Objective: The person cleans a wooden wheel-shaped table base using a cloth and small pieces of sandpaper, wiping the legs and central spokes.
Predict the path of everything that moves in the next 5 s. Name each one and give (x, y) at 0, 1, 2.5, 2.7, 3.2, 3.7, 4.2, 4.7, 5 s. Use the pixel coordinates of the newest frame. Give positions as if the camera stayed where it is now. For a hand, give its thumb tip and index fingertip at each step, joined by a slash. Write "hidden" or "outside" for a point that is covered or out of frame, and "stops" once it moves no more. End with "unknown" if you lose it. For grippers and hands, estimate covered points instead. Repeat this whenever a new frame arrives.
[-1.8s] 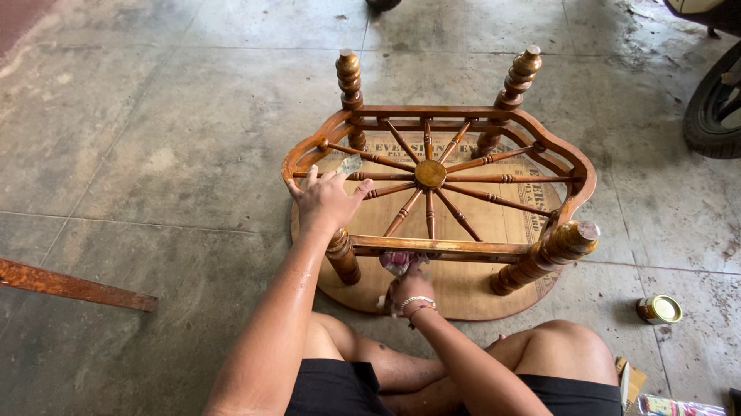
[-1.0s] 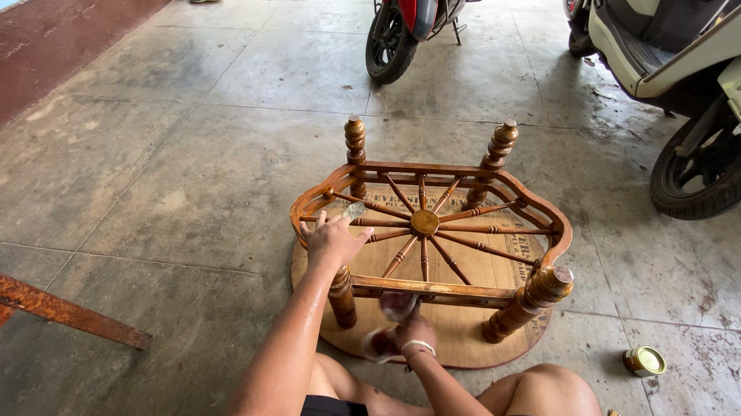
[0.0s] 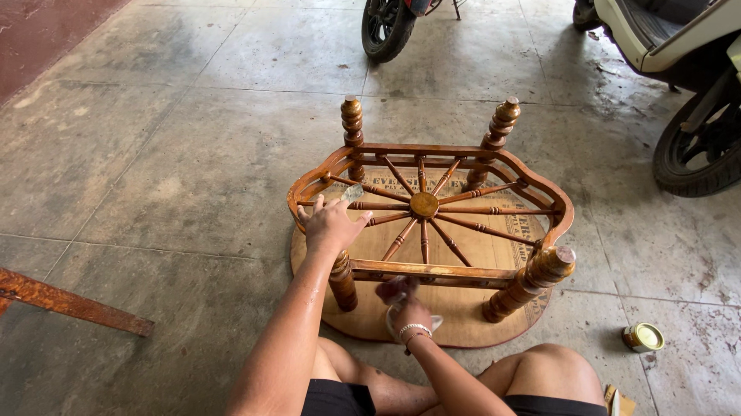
white and maroon cloth: (401, 296) (444, 306) (447, 292) (448, 301) (492, 306) (488, 294) (496, 297) (490, 300) (457, 302)
right hand: (391, 311)/(409, 283) (482, 300)/(486, 299) (425, 292)/(433, 290) (431, 302)/(434, 293) (495, 304)/(498, 309) (479, 294)/(494, 281) (478, 292)/(483, 294) (480, 282)/(485, 284) (469, 282)/(490, 274)

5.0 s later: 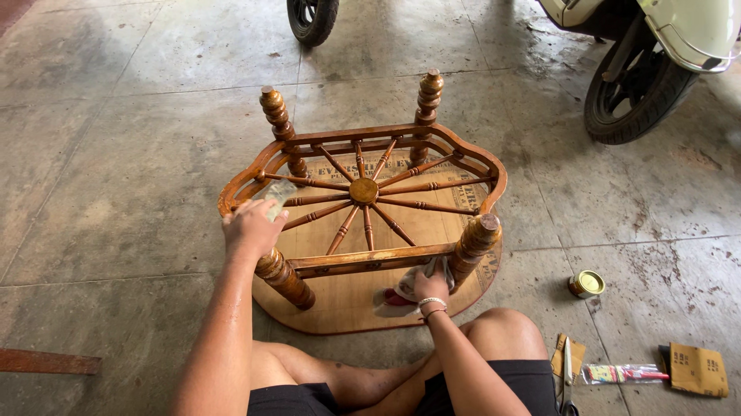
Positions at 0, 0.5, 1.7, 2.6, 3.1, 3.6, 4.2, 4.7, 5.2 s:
white and maroon cloth: (409, 289) (410, 292) (437, 275) (425, 274) (408, 277) (413, 259) (295, 266) (325, 254) (351, 253)
small piece of sandpaper: (278, 195) (287, 203) (285, 204) (288, 204) stops
left hand: (285, 213)/(274, 203) (270, 216)/(283, 205) (269, 219)/(278, 196) (271, 219)/(279, 198) (273, 216)/(282, 193) (272, 216)/(281, 194) (275, 215)/(285, 198) (277, 214)/(286, 192) (273, 216)/(282, 197)
right hand: (418, 267)/(438, 256) (433, 266)/(442, 266) (424, 269)/(448, 264) (397, 289)/(412, 260) (390, 304)/(405, 274) (420, 261)/(433, 249) (293, 249)/(292, 236) (324, 270)/(328, 252) (353, 275)/(353, 244)

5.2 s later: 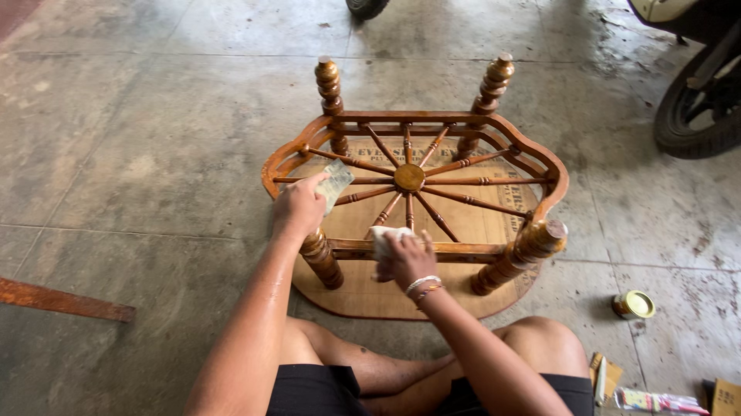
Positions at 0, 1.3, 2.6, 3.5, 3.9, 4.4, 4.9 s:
wooden table with wheel-spoke base: (410, 193) (410, 193) (432, 194) (431, 187) stops
small piece of sandpaper: (333, 183) (334, 197) (537, 229) (412, 246) (402, 272) (409, 266) (412, 252)
left hand: (314, 197)/(324, 179) (325, 192)/(318, 195) (368, 253)/(360, 244) (416, 260)/(407, 244) stops
right hand: (386, 266)/(390, 234) (540, 364)/(568, 328) (552, 231)/(554, 225) (405, 257)/(413, 229) (403, 286)/(414, 249) (401, 280)/(418, 241) (405, 272)/(416, 232)

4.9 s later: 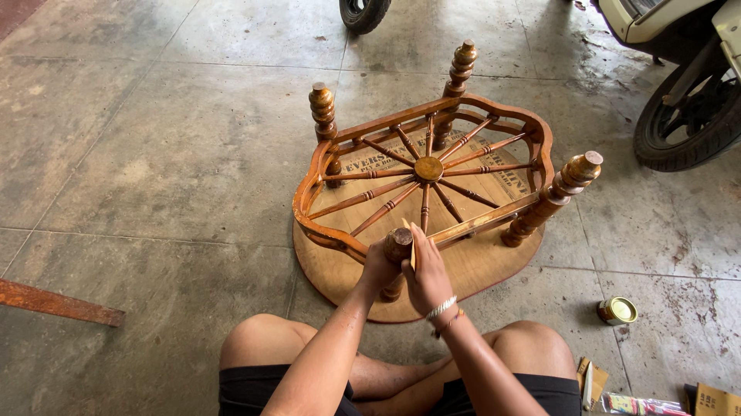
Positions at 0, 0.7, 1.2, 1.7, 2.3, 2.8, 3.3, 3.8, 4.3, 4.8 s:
small piece of sandpaper: (411, 245) (415, 259) (413, 250) (412, 241) (413, 243) (403, 225) (397, 223) (405, 221) (416, 239) (428, 252)
right hand: (404, 265)/(415, 226) (410, 282)/(417, 241) (410, 269)/(415, 232) (407, 253)/(413, 223) (409, 264)/(417, 234) (411, 242)/(410, 220) (413, 236)/(406, 218) (421, 238)/(411, 223) (422, 257)/(419, 245) (437, 263)/(422, 260)

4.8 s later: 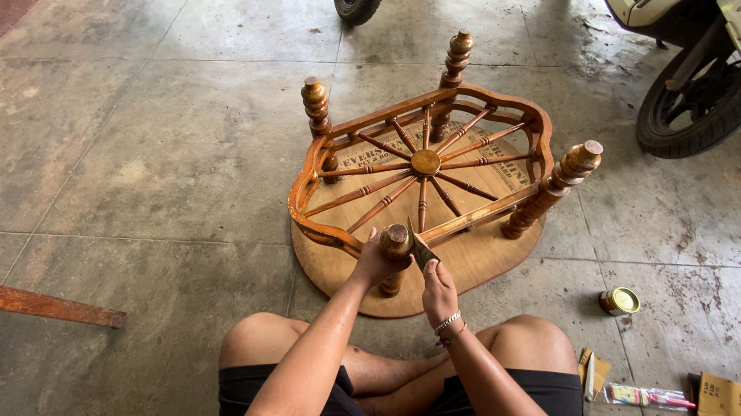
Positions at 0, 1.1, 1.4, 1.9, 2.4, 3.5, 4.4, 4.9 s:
small piece of sandpaper: (421, 250) (403, 257) (407, 247) (382, 251) (394, 242) (396, 250) (388, 230) (386, 234)
left hand: (413, 259)/(407, 241) (408, 262)/(400, 237) (402, 269)/(384, 252) (377, 244)/(352, 231) (397, 248)/(389, 215) (410, 262)/(390, 230) (396, 252)/(385, 223) (390, 257)/(383, 222)
right hand: (431, 261)/(416, 258) (397, 279)/(405, 249) (407, 278)/(410, 251) (405, 269)/(412, 264) (414, 263)/(428, 241) (402, 263)/(409, 239) (396, 260)/(409, 238) (395, 259)/(406, 237)

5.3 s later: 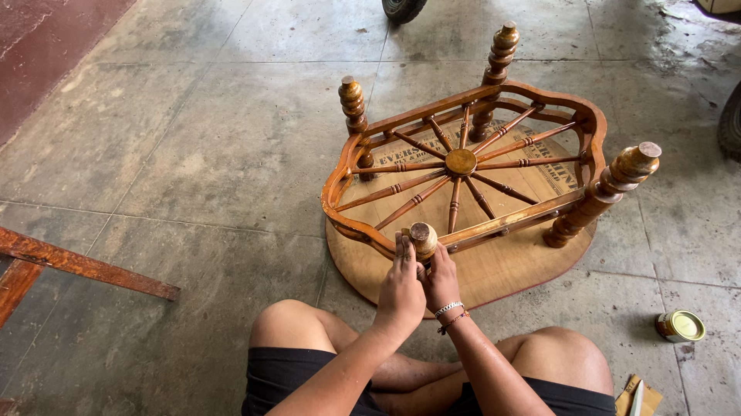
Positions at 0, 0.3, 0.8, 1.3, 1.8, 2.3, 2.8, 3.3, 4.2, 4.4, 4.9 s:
small piece of sandpaper: (404, 240) (407, 228) (407, 235) (405, 237) (405, 239) (423, 215) (408, 242) (407, 235) (410, 258) (416, 259) (418, 255)
left hand: (411, 263)/(401, 233) (410, 253)/(403, 216) (415, 263)/(405, 228) (395, 270)/(403, 230) (399, 271)/(405, 231) (406, 243)/(419, 211) (411, 277)/(405, 236) (401, 263)/(409, 219) (415, 270)/(397, 232) (420, 259)/(400, 225) (417, 255)/(401, 240)
right hand: (415, 263)/(428, 240) (417, 263)/(428, 240) (415, 260)/(430, 239) (411, 266)/(425, 241) (411, 265)/(425, 242) (414, 262)/(427, 241) (412, 264)/(425, 242) (412, 264)/(427, 240) (429, 269)/(435, 249) (425, 283)/(425, 264) (439, 258)/(440, 253)

